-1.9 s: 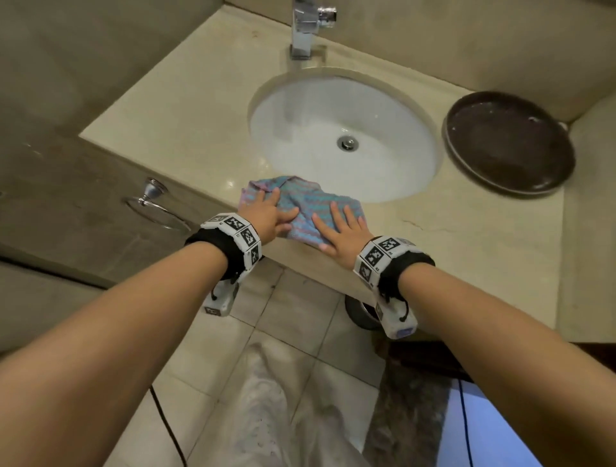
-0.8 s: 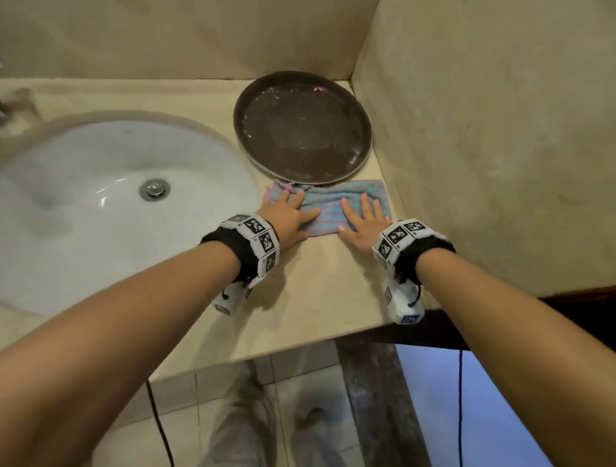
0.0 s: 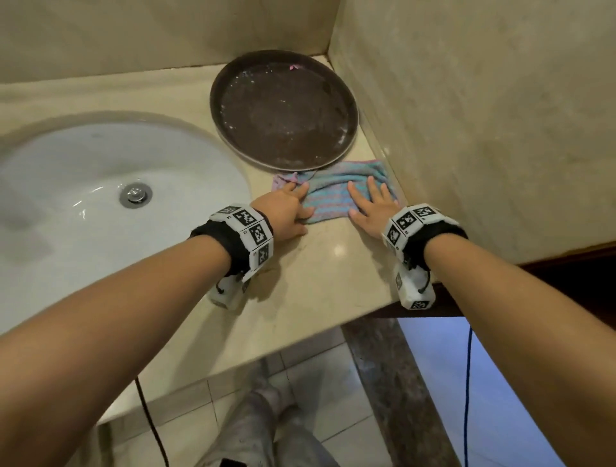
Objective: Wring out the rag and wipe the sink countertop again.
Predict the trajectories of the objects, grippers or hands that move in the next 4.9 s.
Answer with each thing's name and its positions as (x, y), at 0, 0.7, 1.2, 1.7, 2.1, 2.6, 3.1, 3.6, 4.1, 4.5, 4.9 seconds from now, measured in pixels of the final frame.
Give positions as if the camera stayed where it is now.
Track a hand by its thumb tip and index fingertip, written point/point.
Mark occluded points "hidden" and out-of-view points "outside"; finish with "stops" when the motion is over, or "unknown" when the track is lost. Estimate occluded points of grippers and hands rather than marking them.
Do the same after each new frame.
blue and pink striped rag: (333, 190) (338, 282) (338, 291) (296, 218) (202, 193) (107, 38) (151, 96) (85, 100) (59, 104) (133, 96) (135, 111)
left hand: (307, 227)/(312, 210) (314, 333)/(317, 307) (311, 329)/(312, 312) (259, 247)/(266, 239) (164, 192)/(170, 192) (35, 23)/(46, 22) (151, 127)/(144, 99) (74, 117)/(66, 95) (55, 125)/(37, 103) (135, 120)/(119, 95) (138, 138)/(131, 115)
right hand: (349, 210)/(350, 185) (360, 306)/(356, 271) (358, 318)/(355, 280) (310, 241)/(305, 208) (231, 196)/(226, 194) (152, 35)/(151, 38) (168, 113)/(172, 90) (114, 119)/(96, 93) (117, 121)/(74, 98) (176, 120)/(152, 92) (170, 111)/(167, 118)

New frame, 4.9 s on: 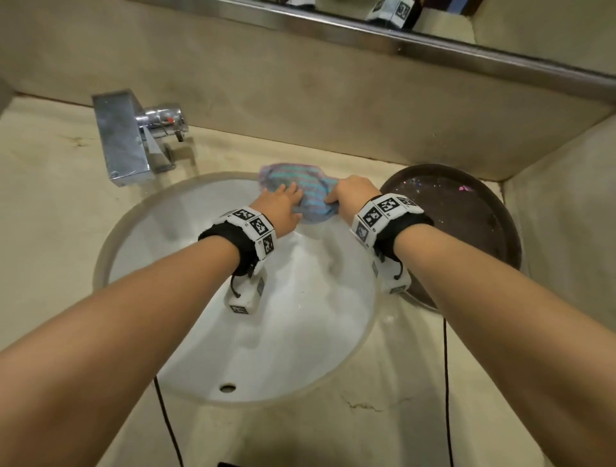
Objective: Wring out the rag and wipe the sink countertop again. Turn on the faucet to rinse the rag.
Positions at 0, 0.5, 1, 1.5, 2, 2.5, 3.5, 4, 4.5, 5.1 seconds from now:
blue and pink striped rag: (306, 189) (229, 233) (149, 256) (169, 244) (169, 239) (169, 238) (175, 240) (179, 235) (177, 236) (185, 219)
left hand: (298, 213)/(300, 188) (218, 232)/(219, 231) (145, 220)/(149, 226) (144, 209)/(158, 197) (149, 204)/(161, 197) (139, 203)/(148, 201) (151, 214)/(145, 206) (136, 215)/(139, 207) (143, 197)/(144, 196) (161, 213)/(149, 188)
right hand: (337, 202)/(328, 201) (246, 196)/(217, 194) (204, 164)/(163, 133) (219, 165)/(171, 129) (170, 198)/(163, 187) (148, 210)/(164, 203) (158, 210)/(165, 205) (167, 205)/(163, 196) (181, 219)/(178, 210) (150, 198)/(148, 191)

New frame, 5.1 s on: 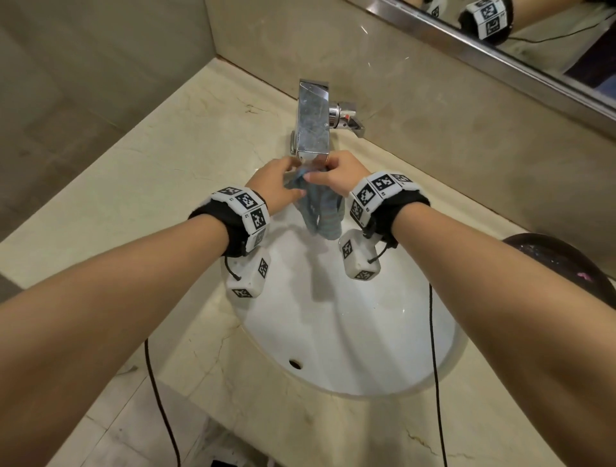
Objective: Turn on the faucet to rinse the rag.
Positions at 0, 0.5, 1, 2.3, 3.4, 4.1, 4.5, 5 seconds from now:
blue and pink striped rag: (319, 203) (309, 211) (311, 200) (308, 201) (311, 208) (309, 205) (302, 207) (314, 205)
left hand: (304, 191)/(299, 166) (298, 175)/(299, 177) (298, 176)/(290, 183) (288, 187)/(290, 178) (310, 198)/(308, 166) (302, 199)/(300, 174) (287, 173)/(292, 169) (301, 203)/(300, 184)
right hand: (304, 176)/(301, 168) (320, 201)/(319, 199) (311, 183)/(308, 170) (325, 187)/(324, 185) (308, 183)/(303, 174) (302, 183)/(303, 171) (332, 204)/(330, 205) (304, 180)/(301, 171)

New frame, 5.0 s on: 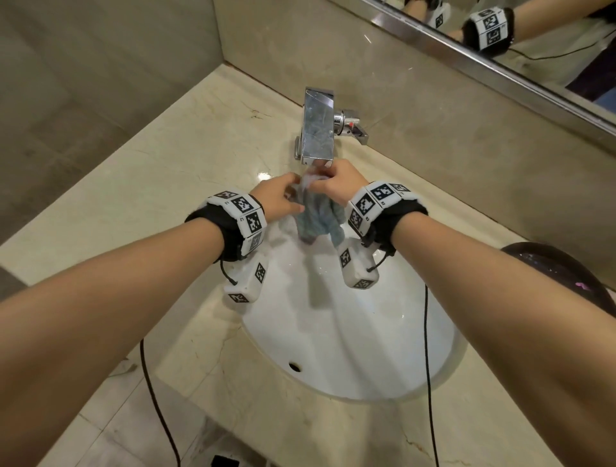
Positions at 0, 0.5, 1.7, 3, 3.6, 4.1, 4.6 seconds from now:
blue and pink striped rag: (317, 210) (308, 210) (299, 211) (302, 213) (297, 217) (302, 213) (305, 217)
left hand: (304, 207)/(304, 188) (287, 184)/(295, 187) (301, 194)/(300, 177) (293, 181)/(304, 177) (303, 193)/(300, 186) (295, 185)/(302, 189) (299, 188)/(302, 187)
right hand: (308, 184)/(305, 176) (323, 199)/(321, 200) (304, 183)/(301, 176) (314, 202)/(310, 194) (306, 182)/(301, 179) (322, 185)/(320, 188) (305, 182)/(307, 175)

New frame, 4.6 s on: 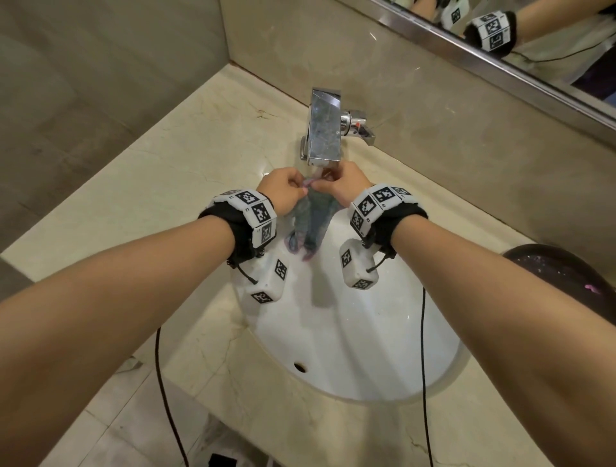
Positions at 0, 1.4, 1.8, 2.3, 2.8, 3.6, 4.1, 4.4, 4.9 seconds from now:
left hand: (305, 188)/(308, 187) (295, 203)/(296, 182) (299, 182)/(305, 179) (286, 190)/(293, 186) (301, 182)/(305, 178) (302, 185)/(304, 186) (304, 201)/(300, 188) (301, 181)/(305, 179) (285, 189)/(292, 186)
right hand: (311, 182)/(313, 176) (320, 184)/(313, 176) (318, 208)/(313, 196) (322, 186)/(323, 190) (321, 193)/(321, 187) (321, 198)/(319, 191) (314, 182)/(311, 177) (315, 193)/(319, 185) (328, 186)/(331, 183)

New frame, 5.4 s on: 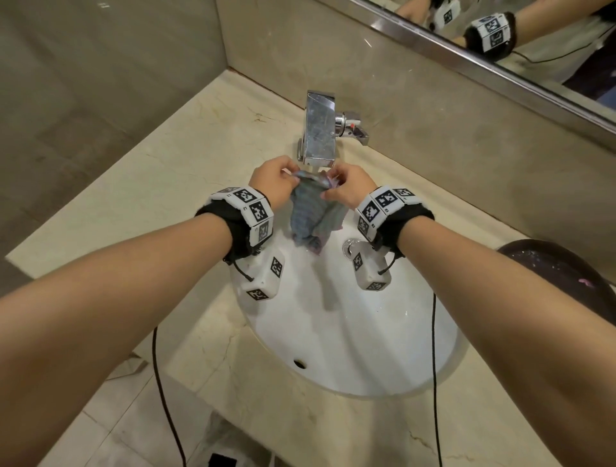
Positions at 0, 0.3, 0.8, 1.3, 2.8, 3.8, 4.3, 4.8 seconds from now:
left hand: (295, 178)/(303, 175) (292, 184)/(298, 182) (301, 177)/(306, 178) (295, 199)/(295, 193) (290, 178)/(298, 175) (291, 193)/(287, 192) (305, 178)/(305, 177) (302, 206)/(294, 194)
right hand: (320, 195)/(324, 181) (322, 186)/(323, 184) (319, 202)/(325, 195) (322, 185)/(330, 182) (327, 191)/(323, 188) (317, 198)/(323, 199) (315, 202)/(319, 199) (317, 186)/(315, 191)

